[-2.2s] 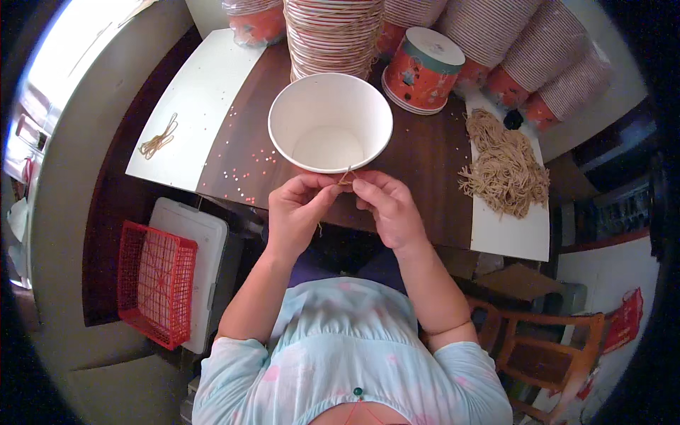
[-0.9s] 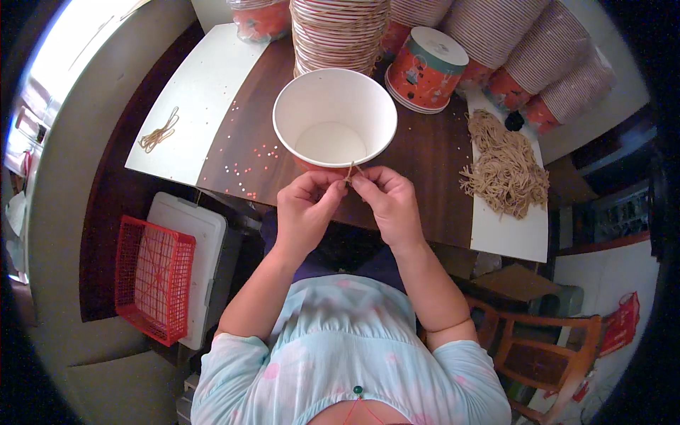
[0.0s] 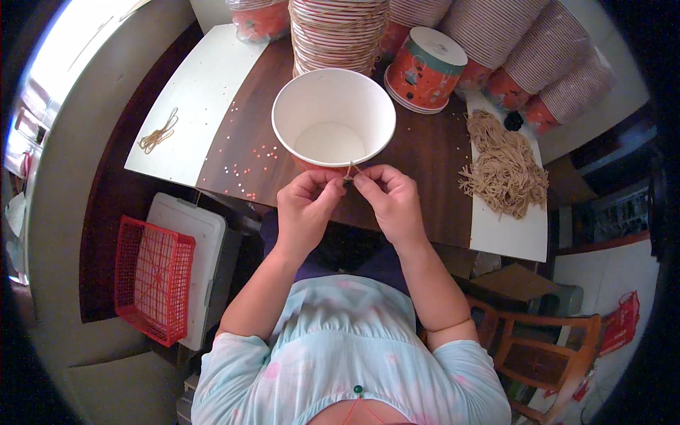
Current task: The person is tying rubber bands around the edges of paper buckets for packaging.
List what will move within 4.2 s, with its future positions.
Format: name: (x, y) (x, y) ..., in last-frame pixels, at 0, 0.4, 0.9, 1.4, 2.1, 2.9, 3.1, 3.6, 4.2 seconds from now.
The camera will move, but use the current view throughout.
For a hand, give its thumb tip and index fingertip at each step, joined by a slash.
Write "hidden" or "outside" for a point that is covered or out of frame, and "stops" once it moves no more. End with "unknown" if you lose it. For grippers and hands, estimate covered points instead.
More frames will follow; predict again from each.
orange paper bucket with white interior: (334, 121) (334, 121) (334, 120) (344, 120) (351, 122) (349, 123) (347, 124) (344, 123) (339, 121)
tan twine string: (348, 175) (351, 175) (351, 175) (348, 175) (346, 179) (350, 178) (347, 180) (342, 194) (361, 205)
left hand: (338, 180)/(339, 180) (342, 181)/(343, 179) (349, 186)/(351, 177) (344, 183)/(345, 179) (332, 183)/(338, 179) (338, 184)/(341, 184) (337, 196)/(342, 195) (334, 217)/(337, 215) (358, 254)/(359, 254)

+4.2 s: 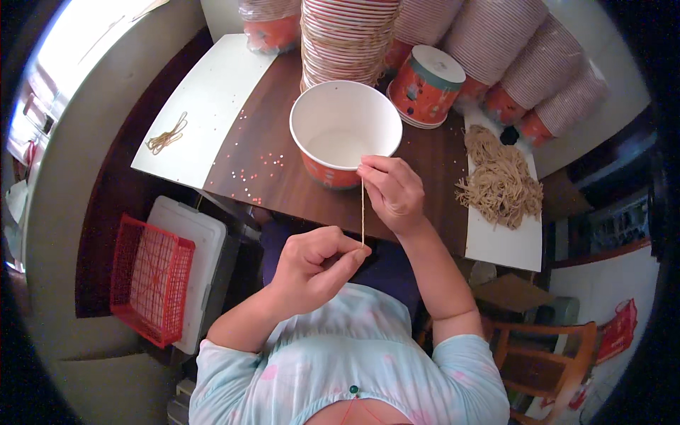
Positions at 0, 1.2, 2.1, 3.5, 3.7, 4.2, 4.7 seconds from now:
orange paper bucket with white interior: (345, 132) (379, 140) stops
tan twine string: (363, 210) (395, 226) (416, 208) (399, 206) (397, 207) (397, 205) (408, 198)
left hand: (360, 255)/(361, 256) (325, 242)/(332, 255) (361, 221)/(371, 236) (363, 221)/(367, 236) (368, 227)/(369, 242) (366, 242)/(363, 242) (334, 145)/(334, 126)
right hand: (361, 177)/(361, 169) (402, 223)/(403, 225) (375, 233)/(374, 221) (382, 233)/(387, 226) (381, 235)/(385, 229) (378, 241)/(383, 235) (391, 175)/(393, 170)

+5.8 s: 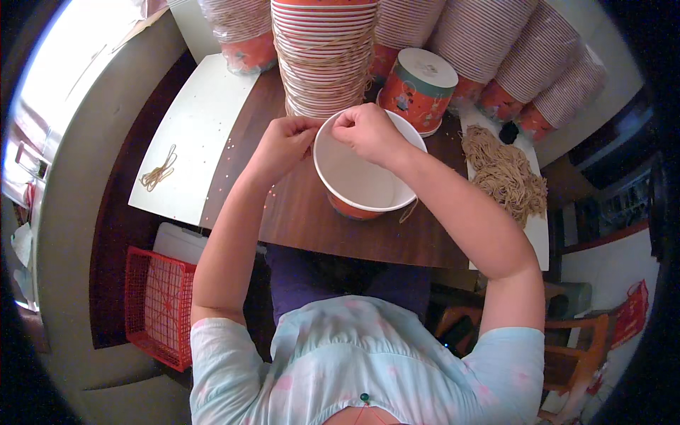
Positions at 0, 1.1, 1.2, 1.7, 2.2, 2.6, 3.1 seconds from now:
orange paper bucket with white interior: (368, 165) (399, 189) (400, 184) (400, 179) (397, 190) (396, 191) (390, 195)
tan twine string: (408, 212) (399, 226) (403, 224) (390, 222) (376, 218) (374, 224) (363, 247)
left hand: (322, 127)/(328, 128) (347, 246)/(348, 249) (350, 244)/(354, 246) (375, 239)/(379, 225) (359, 233)/(364, 230) (352, 242)/(352, 233) (351, 258)/(349, 250)
right hand: (335, 131)/(340, 137) (409, 247)/(411, 217) (413, 239)/(417, 220) (388, 241)/(385, 230) (387, 241)/(386, 234) (382, 243)/(391, 240) (375, 267)/(378, 263)

